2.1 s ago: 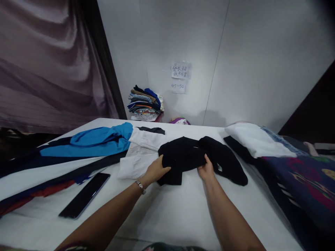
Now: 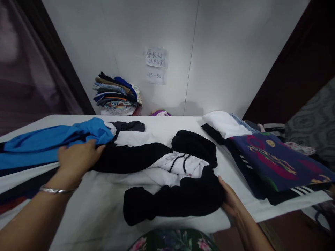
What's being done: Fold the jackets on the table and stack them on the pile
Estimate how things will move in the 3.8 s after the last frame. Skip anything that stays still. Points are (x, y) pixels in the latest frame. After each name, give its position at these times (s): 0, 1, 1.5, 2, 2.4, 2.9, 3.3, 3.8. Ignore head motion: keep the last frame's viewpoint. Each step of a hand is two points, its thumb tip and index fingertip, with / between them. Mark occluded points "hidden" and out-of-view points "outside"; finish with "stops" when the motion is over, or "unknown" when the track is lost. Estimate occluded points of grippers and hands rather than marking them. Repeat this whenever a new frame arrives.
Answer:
white hooded jacket with black sleeves: (165, 171) (169, 160) (163, 99) (169, 162) (167, 168) (169, 166) (167, 174) (167, 177)
left hand: (105, 145)/(96, 148) (153, 113)/(153, 111) unknown
right hand: (216, 177)/(209, 177) (221, 153)/(221, 141) outside (323, 26)/(315, 7) (196, 128)/(192, 123) (219, 184)/(219, 172) (222, 179)/(223, 166) (227, 190)/(225, 178)

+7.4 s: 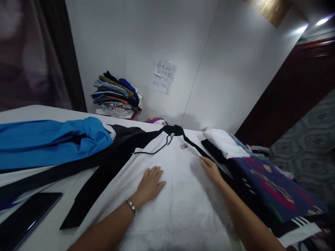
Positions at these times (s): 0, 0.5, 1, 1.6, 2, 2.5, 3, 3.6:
left hand: (164, 182)/(163, 172) (164, 180)/(163, 171) (164, 181)/(163, 171) (164, 184)/(164, 173) (139, 157)/(138, 152) (113, 158)/(109, 157) (110, 133)/(109, 128) (132, 156)/(132, 149)
right hand: (201, 160)/(199, 157) (220, 169)/(219, 167) (236, 149)/(235, 146) (210, 171)/(210, 166) stops

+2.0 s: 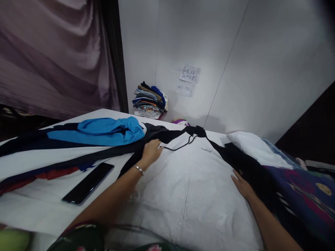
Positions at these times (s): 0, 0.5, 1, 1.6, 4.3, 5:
white hooded jacket with black sleeves: (188, 180) (188, 179) (188, 177) (187, 177) (190, 178) (193, 174)
left hand: (163, 149)/(162, 145) (144, 147)/(141, 146) (143, 128)/(142, 124) (157, 148)/(158, 143) (158, 174)/(157, 170) (236, 186)/(235, 194)
right hand: (232, 176)/(233, 170) (232, 175)/(232, 170) (232, 176)/(232, 171) (232, 175)/(232, 170) (268, 171)/(265, 168) (254, 205)/(242, 196)

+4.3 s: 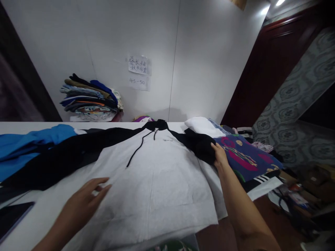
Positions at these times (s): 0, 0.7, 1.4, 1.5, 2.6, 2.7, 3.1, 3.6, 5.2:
white hooded jacket with black sleeves: (152, 174) (154, 169) (157, 173) (156, 174) (145, 176) (145, 176) (145, 176) (146, 177) (143, 175)
left hand: (109, 186)/(110, 181) (189, 164)/(189, 171) (182, 117)/(181, 118) (177, 113)/(176, 113) (138, 113)/(138, 113) unknown
right hand: (209, 144)/(208, 143) (201, 173)/(194, 170) (202, 183)/(201, 170) (199, 183)/(198, 169) (161, 165)/(163, 154) (160, 166)/(163, 156) (160, 156)/(163, 148) (163, 153)/(164, 150) (173, 154)/(178, 148)

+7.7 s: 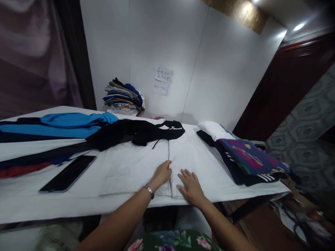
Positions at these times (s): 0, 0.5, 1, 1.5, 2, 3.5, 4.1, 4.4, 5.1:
left hand: (169, 170)/(171, 162) (169, 170)/(173, 164) (169, 171)/(172, 170) (170, 145)/(169, 148) (171, 140)/(169, 142) (172, 141)/(172, 141) (171, 140)/(171, 140) (171, 140)/(171, 140) (174, 145)/(175, 146)
right hand: (179, 186)/(177, 175) (181, 174)/(179, 165) (181, 150)/(183, 146) (185, 138)/(185, 136) (183, 132)/(184, 134) (176, 150)/(178, 145) (174, 155)/(174, 148) (173, 158)/(171, 150) (182, 153)/(183, 148)

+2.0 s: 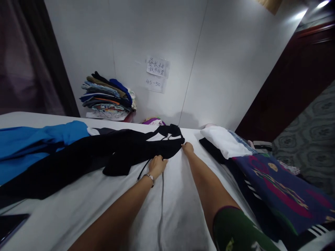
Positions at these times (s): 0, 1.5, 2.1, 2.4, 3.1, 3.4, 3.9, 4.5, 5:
white hooded jacket with black sleeves: (156, 181) (156, 187) (155, 189) (154, 188) (157, 191) (152, 192) (149, 191) (151, 194) (163, 198)
left hand: (166, 159)/(164, 160) (168, 159)/(169, 158) (167, 158)/(167, 157) (166, 158)/(168, 157) (171, 168)/(173, 168) (146, 148)/(146, 146) (129, 152)/(119, 147) (129, 143)/(124, 143) (151, 138)/(144, 136)
right hand: (183, 143)/(184, 145) (173, 177)/(177, 166) (171, 190)/(172, 174) (169, 198)/(167, 179) (182, 182)/(184, 171) (180, 182)/(183, 170) (176, 191)/(177, 175) (176, 191)/(177, 176) (179, 187)/(178, 174)

